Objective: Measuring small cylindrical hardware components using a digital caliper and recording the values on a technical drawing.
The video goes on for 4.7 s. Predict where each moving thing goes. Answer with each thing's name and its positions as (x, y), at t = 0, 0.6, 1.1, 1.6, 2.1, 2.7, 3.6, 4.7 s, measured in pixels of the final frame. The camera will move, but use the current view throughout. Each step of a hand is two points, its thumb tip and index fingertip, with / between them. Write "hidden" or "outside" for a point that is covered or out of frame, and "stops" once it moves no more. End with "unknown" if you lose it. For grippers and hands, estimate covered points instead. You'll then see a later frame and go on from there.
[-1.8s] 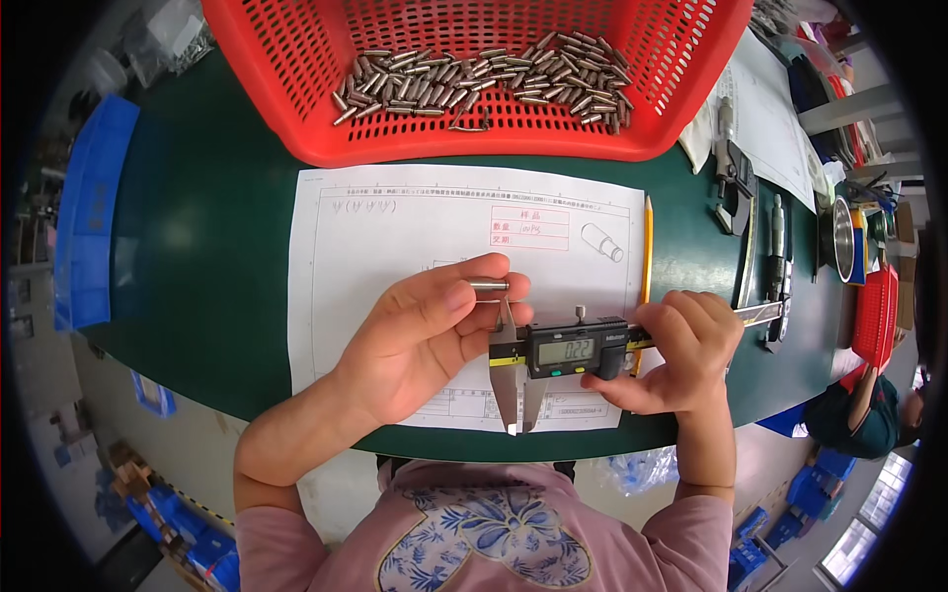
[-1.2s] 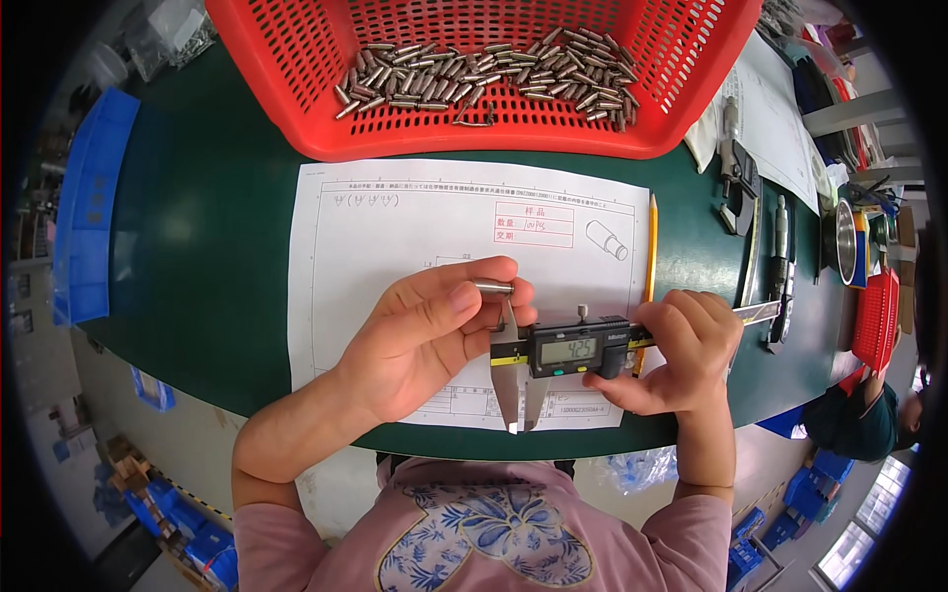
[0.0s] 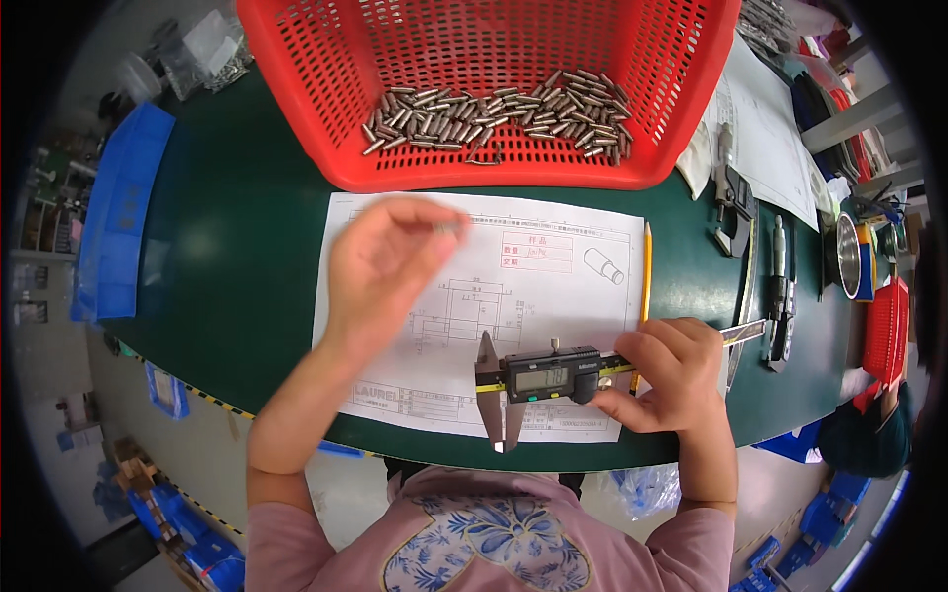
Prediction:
digital caliper: (551, 376) (644, 266) (587, 335) (556, 358) (559, 358) (560, 359) (565, 362) (553, 366)
small steel pin: hidden hidden (477, 234) (481, 293) (481, 295) (481, 298) (453, 282) (474, 305)
left hand: (448, 243)/(447, 218) (425, 94)/(429, 94) (466, 233)/(477, 215) (470, 301)/(470, 279) (472, 305)/(471, 281) (473, 309)/(472, 284) (442, 293)/(451, 271) (462, 314)/(463, 292)
right hand: (589, 391)/(626, 352) (649, 317)/(689, 280) (615, 361)/(680, 329) (594, 373)/(647, 338) (601, 370)/(644, 338) (603, 371)/(642, 334) (601, 377)/(647, 340) (594, 376)/(644, 345)

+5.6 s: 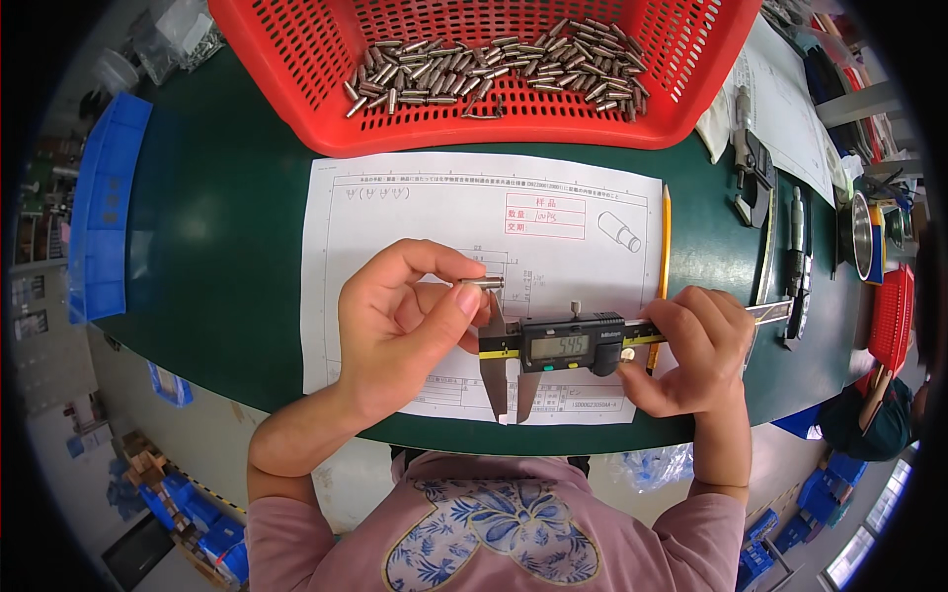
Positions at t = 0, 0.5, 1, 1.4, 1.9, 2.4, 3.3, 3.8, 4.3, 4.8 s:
digital caliper: (569, 345) (565, 345) (560, 356) (560, 343) (572, 308) (560, 325) (565, 333) (567, 335) (557, 328) (788, 115)
small steel pin: (481, 281) (480, 283) (443, 199) hidden hidden hidden hidden hidden hidden hidden
small steel pin: hidden hidden hidden hidden (484, 118) (480, 257) (479, 268) (483, 270) (478, 258) hidden
left hand: (467, 294)/(471, 268) (465, 295)/(469, 269) (442, 216)/(436, 193) (450, 51)/(439, 50) (479, 117)/(480, 107) (466, 270)/(462, 243) (467, 278)/(467, 253) (472, 284)/(470, 256) (466, 272)/(464, 241) (396, 67)/(397, 25)
right hand: (621, 354)/(656, 315) (622, 356)/(656, 316) (602, 365)/(673, 340) (605, 362)/(674, 331) (619, 336)/(689, 327) (603, 350)/(666, 324) (611, 349)/(652, 313) (619, 352)/(648, 312) (616, 345)/(655, 311) (788, 197)/(793, 186)

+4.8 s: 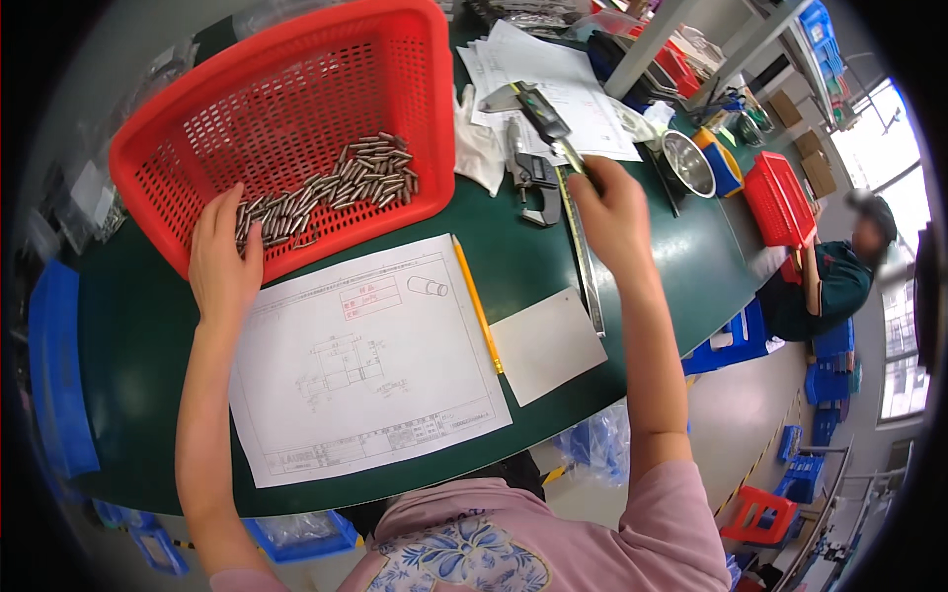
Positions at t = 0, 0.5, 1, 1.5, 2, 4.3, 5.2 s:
digital caliper: (542, 115) (481, 144) hidden hidden hidden hidden hidden
yellow pencil: (477, 303) (477, 303) (477, 303) (493, 312) (400, 376) (401, 393) (405, 396)
left hand: (247, 224)/(239, 190) (251, 323)/(240, 343) (273, 341)/(265, 355) (284, 346)/(276, 354) (287, 354)/(279, 355) (280, 362)/(277, 355) (278, 362)/(276, 354)
right hand: (569, 180)/(576, 167) (488, 165)/(491, 158) (497, 177)/(496, 170) (525, 259)/(505, 257) (371, 376)/(379, 361) (366, 383)/(381, 382) (368, 380)/(381, 380)

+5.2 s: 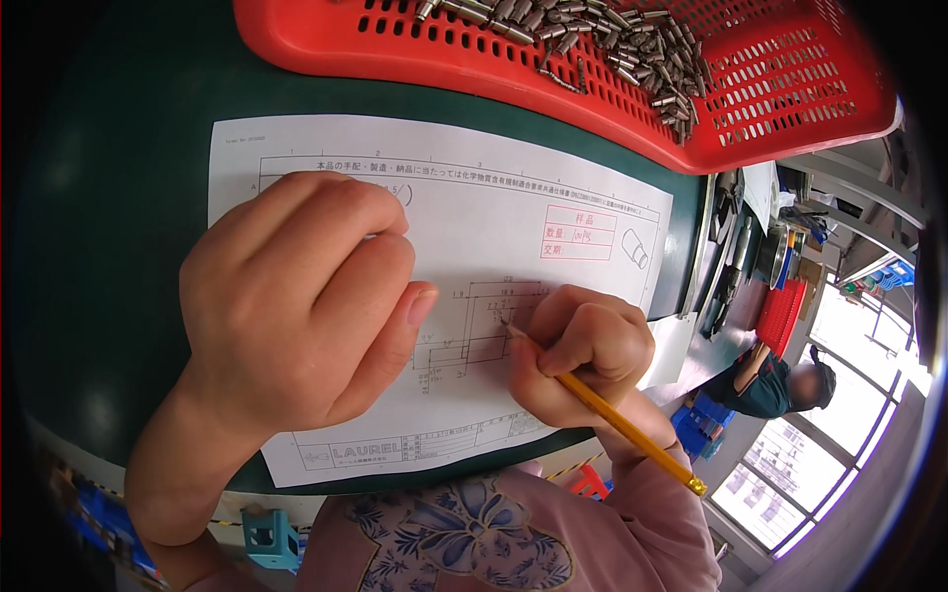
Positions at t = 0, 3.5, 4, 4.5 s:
digital caliper: hidden (741, 154) (741, 154) (700, 125)
yellow pencil: (607, 411) (685, 269) stops
left hand: (394, 281)/(385, 257) (265, 102)/(279, 73) outside outside

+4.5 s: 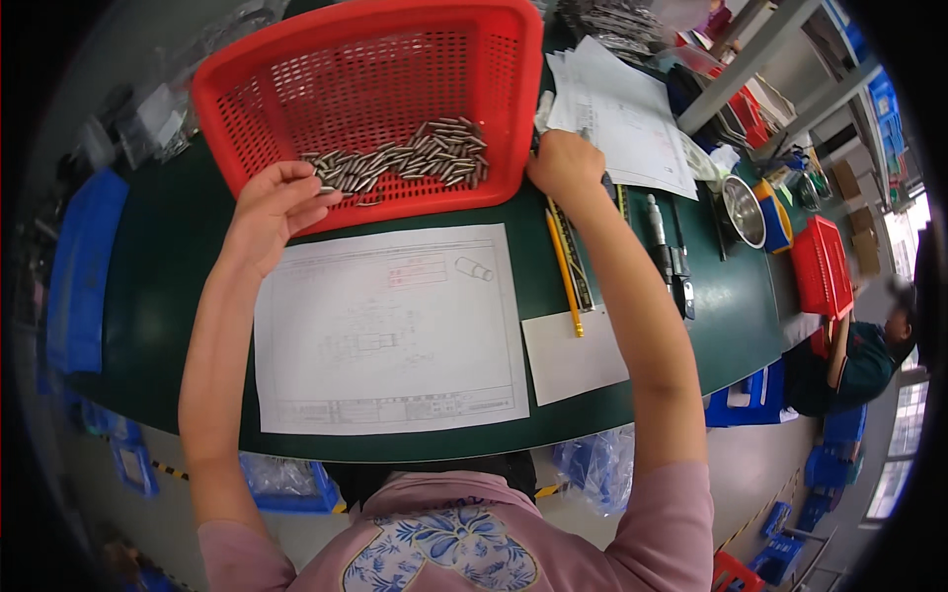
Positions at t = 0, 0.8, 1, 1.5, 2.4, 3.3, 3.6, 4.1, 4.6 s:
digital caliper: (545, 155) (651, 87) (618, 145) (507, 270) (487, 289) (549, 236) (547, 233) (536, 245) (501, 278)
small steel pin: (324, 189) (300, 344) (325, 358) (419, 344) (437, 355) hidden hidden hidden hidden
small steel pin: hidden hidden hidden hidden hidden hidden hidden (388, 250) (441, 337)
left hand: (311, 177)/(310, 170) (288, 337)/(292, 317) (308, 347)/(322, 337) (406, 351)/(411, 327) (428, 366)/(436, 341) (318, 196)/(317, 185) (356, 166)/(360, 160) (386, 263)/(396, 240) (435, 350)/(440, 326)
right hand: (528, 157)/(547, 154) (649, 106)/(663, 127) (634, 203)/(655, 180) (537, 301)/(555, 248) (529, 319)/(543, 274) (572, 283)/(590, 241) (570, 277)/(586, 237) (561, 285)/(578, 245) (534, 313)/(552, 269)

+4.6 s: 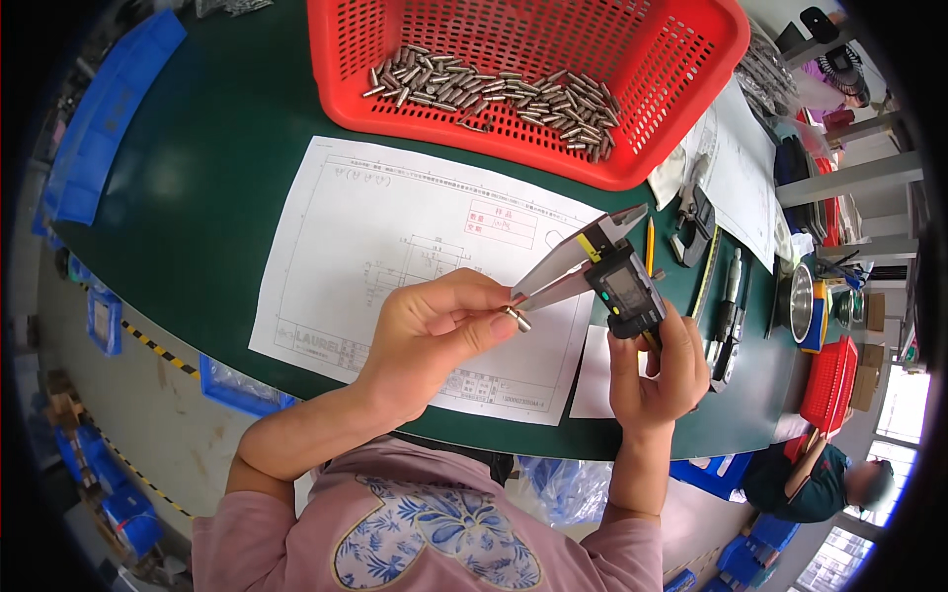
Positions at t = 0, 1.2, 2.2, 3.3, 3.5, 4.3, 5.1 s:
digital caliper: (624, 289) (672, 266) (648, 255) (615, 295) (600, 288) (425, 248) (299, 186)
yellow pencil: (649, 266) (649, 266) (649, 266) (649, 266) (649, 266) (649, 266) (652, 329)
small steel pin: hidden hidden (513, 92) (522, 324) (514, 318) hidden hidden
left hand: (505, 330)/(521, 306) (448, 127)/(446, 117) (507, 102)/(498, 95) (517, 339)/(518, 313) (513, 333)/(508, 302) (455, 205)/(541, 246) (314, 152)/(332, 216)
right hand: (613, 328)/(654, 293) (655, 308)/(690, 289) (642, 300)/(672, 281) (610, 333)/(652, 316) (603, 328)/(645, 314) (497, 345)/(545, 256) (612, 291)/(625, 282)

